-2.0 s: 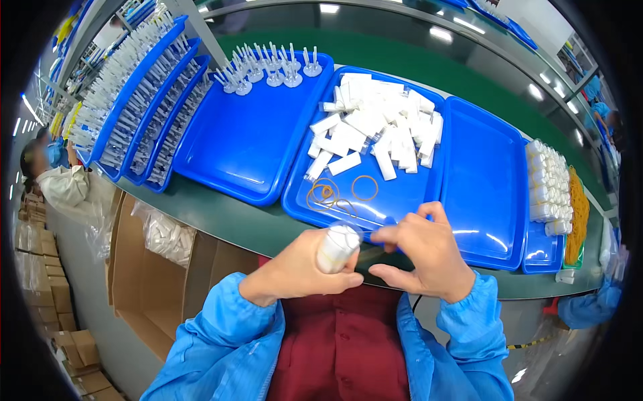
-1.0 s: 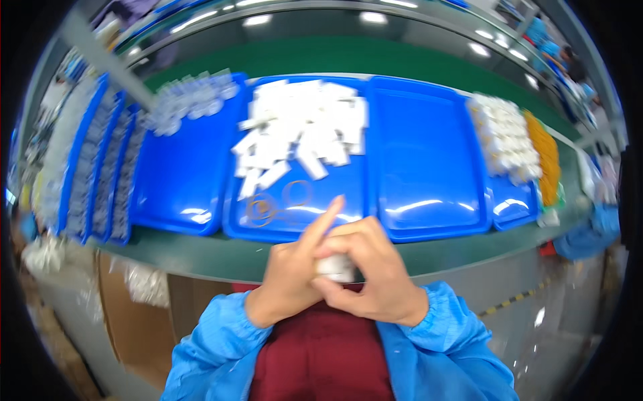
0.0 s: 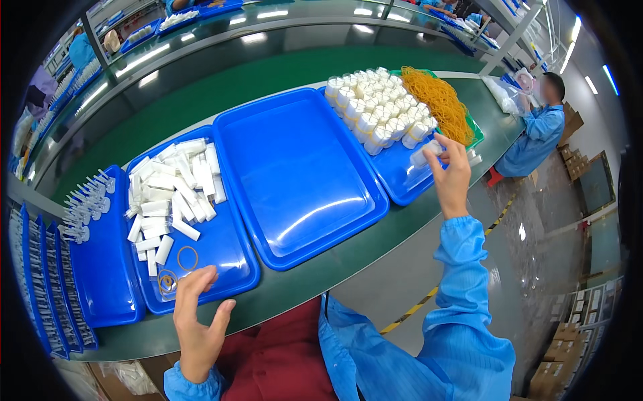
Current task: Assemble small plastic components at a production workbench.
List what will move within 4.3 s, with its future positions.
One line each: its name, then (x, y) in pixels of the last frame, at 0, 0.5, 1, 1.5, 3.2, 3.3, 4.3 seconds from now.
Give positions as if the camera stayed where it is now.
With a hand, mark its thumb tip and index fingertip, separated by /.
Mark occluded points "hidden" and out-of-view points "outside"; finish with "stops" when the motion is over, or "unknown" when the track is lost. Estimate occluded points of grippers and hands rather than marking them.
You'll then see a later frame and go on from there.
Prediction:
bundle of white tubes on a clear base: (427, 153) (408, 137) (390, 149) stops
clear pronged plastic base: (83, 233) (83, 233) (83, 233) hidden (207, 326) (207, 326) (176, 320)
white plastic tube: hidden hidden (194, 210) (229, 230) (215, 260) (216, 260) (178, 292)
left hand: (228, 304)/(211, 271) (218, 305)/(201, 279) (157, 306)/(143, 290) (95, 228)/(91, 222) (220, 328)/(208, 322) (220, 328)/(210, 323) (192, 321)/(177, 318)
right hand: (429, 152)/(438, 136) (408, 139)/(412, 125) (201, 221)/(193, 207) (230, 240)/(228, 226) (206, 259)/(200, 227) (208, 259)/(202, 227) (173, 259)/(156, 252)

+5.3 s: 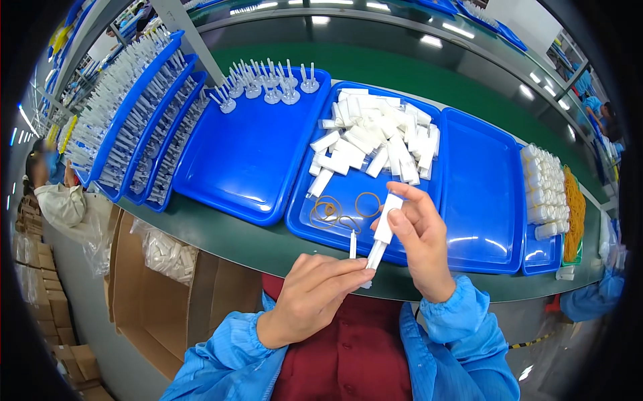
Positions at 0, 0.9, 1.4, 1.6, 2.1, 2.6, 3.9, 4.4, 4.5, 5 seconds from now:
clear pronged plastic base: (364, 279) (337, 262) (350, 260) (358, 272) (376, 290) (373, 290) (348, 260) (369, 290) (369, 291) (357, 311)
white plastic tube: (375, 257) (349, 241) (362, 228) (369, 248) hidden hidden hidden hidden hidden hidden
white plastic tube: (388, 219) (337, 237) (345, 232) (354, 242) hidden hidden hidden hidden hidden hidden
white plastic tube: hidden (385, 179) (373, 243) (396, 218) (409, 243) (406, 248) (336, 229) hidden hidden hidden
white plastic tube: hidden hidden hidden hidden hidden hidden (393, 177) (402, 246) (403, 252) (358, 274)
left hand: (350, 287)/(368, 270) (335, 270)/(334, 262) (343, 265)/(351, 256) (345, 277)/(361, 272) (357, 300)/(381, 296) (355, 299)/(378, 293) (341, 269)/(350, 259) (352, 295)/(373, 290) (354, 296)/(374, 292) (363, 316)/(366, 271)
right hand: (387, 216)/(388, 189) (393, 191)/(396, 181) (369, 258)/(379, 234) (404, 215)/(399, 217) (410, 204)/(405, 228) (403, 208)/(403, 231) (397, 190)/(401, 182) (391, 215)/(402, 236) (387, 226)/(399, 240) (349, 292)/(370, 286)

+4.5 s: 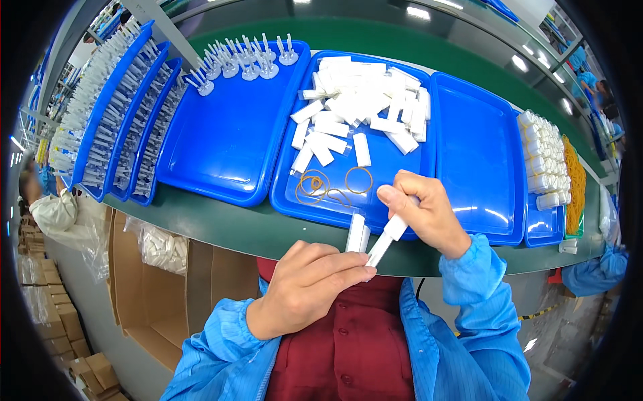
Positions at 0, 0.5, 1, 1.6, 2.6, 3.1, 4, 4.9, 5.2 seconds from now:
clear pronged plastic base: (364, 269) (351, 292) (334, 277) (258, 251) (305, 246) (317, 244) (548, 215) (544, 200) (544, 200)
white plastic tube: (398, 225) (350, 251) hidden hidden hidden hidden hidden hidden hidden
orange rubber band: (359, 180) (359, 180) (359, 180) (314, 249) (384, 199) (370, 235) (554, 215) hidden hidden
left hand: (348, 275)/(368, 271) (357, 298)/(359, 248) (358, 279)/(362, 264) (317, 247)/(289, 238) (306, 209)/(335, 213) (355, 233)/(314, 167) (364, 253)/(366, 197) (324, 228)/(325, 198) (281, 187)/(284, 167)
right hand: (378, 198)/(393, 212) (341, 271)/(363, 264) (344, 286)/(331, 229) (334, 262)/(318, 243) (357, 253)/(356, 205) (408, 226)/(376, 160) (555, 215)/(568, 209) (473, 146)/(477, 133) (365, 166)/(367, 141)

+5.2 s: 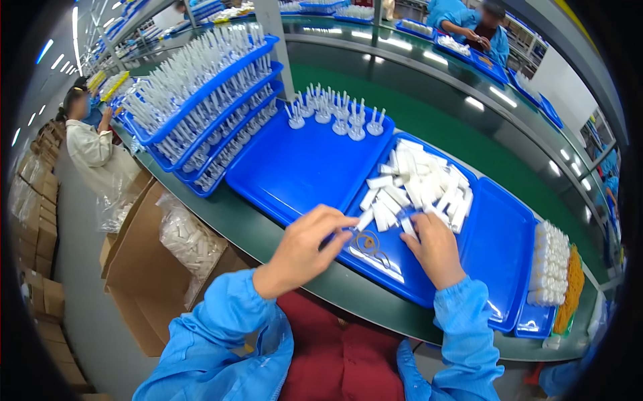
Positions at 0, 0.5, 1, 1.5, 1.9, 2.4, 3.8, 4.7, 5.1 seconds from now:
clear pronged plastic base: (296, 121) (293, 107) (315, 169) (393, 299) (394, 296) (375, 289) (382, 298) (386, 307) (382, 308)
white plastic tube: (408, 227) (426, 249) (423, 256) (437, 260) (416, 279) (393, 269) (398, 282) hidden hidden
white plastic tube: hidden hidden hidden (448, 227) (448, 227) (438, 227) (394, 277) hidden hidden
white plastic tube: hidden hidden hidden hidden hidden hidden (435, 222) (416, 267) (400, 287)
left hand: (344, 235)/(354, 221) (297, 127)/(304, 117) (314, 179)/(317, 167) (386, 307)/(387, 291) (385, 305)/(393, 294) (369, 295)/(368, 281) (372, 303)/(382, 293) (370, 312)/(387, 306) (370, 306)/(376, 297)
right hand: (406, 239)/(415, 220) (422, 257)/(427, 236) (424, 257)/(430, 235) (449, 253)/(443, 231) (418, 278)/(424, 248) (442, 219)/(447, 206) (435, 227)/(440, 220) (418, 262)/(421, 242) (394, 288)/(399, 267)

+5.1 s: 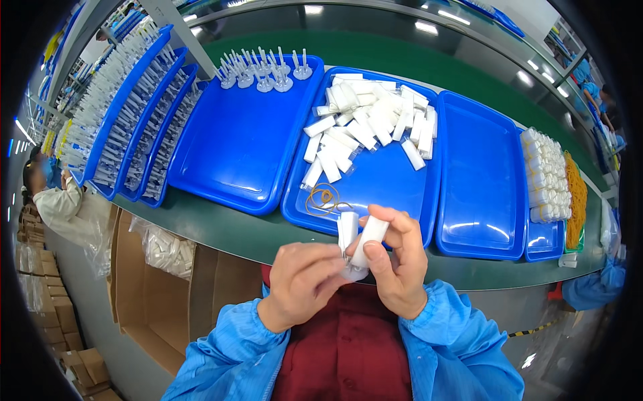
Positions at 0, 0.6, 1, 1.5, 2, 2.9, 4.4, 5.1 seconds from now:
clear pronged plastic base: (354, 271) (336, 245) (346, 251) (338, 241) (341, 237) (349, 262) (318, 249) (341, 200)
white plastic tube: (370, 241) (315, 219) (332, 223) (319, 217) (322, 210) hidden hidden hidden
white plastic tube: (413, 154) (413, 154) (413, 154) (410, 151) (375, 189) (367, 239) hidden hidden
left hand: (345, 269)/(343, 260) (327, 261)/(340, 246) (338, 269)/(354, 256) (326, 257)/(344, 244) (332, 248)/(348, 239) (346, 270)/(328, 238) (337, 243)/(320, 239) (347, 235)/(341, 222)
right hand: (363, 244)/(363, 217) (384, 197)/(380, 181) (348, 243)/(357, 232) (406, 156)/(411, 139) (378, 201)/(374, 169) (361, 249)/(369, 210) (357, 242)/(362, 236) (417, 249)/(410, 240)

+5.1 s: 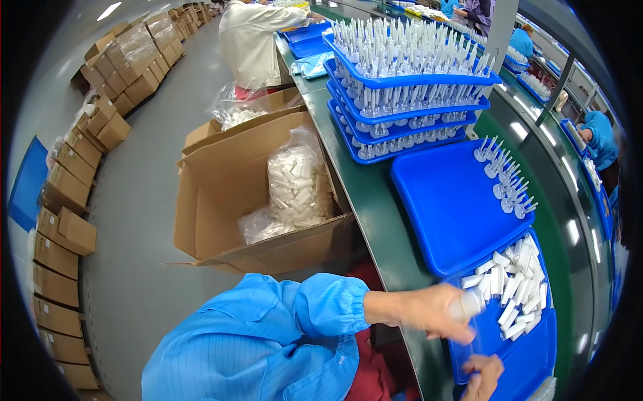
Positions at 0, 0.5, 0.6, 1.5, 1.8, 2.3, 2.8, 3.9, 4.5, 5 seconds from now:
clear pronged plastic base: (460, 309) (455, 372) (456, 360) (439, 354) outside outside outside outside outside hidden
left hand: (462, 338)/(461, 326) (447, 384)/(491, 350) (449, 368)/(498, 315) (474, 333)/(469, 340) (466, 325)/(469, 315) (464, 328)/(466, 322) (462, 327)/(462, 322) (455, 322)/(456, 318) stops
right hand: (475, 379)/(469, 370) (499, 347)/(516, 324) (475, 363)/(499, 338) (463, 374)/(496, 361) unknown

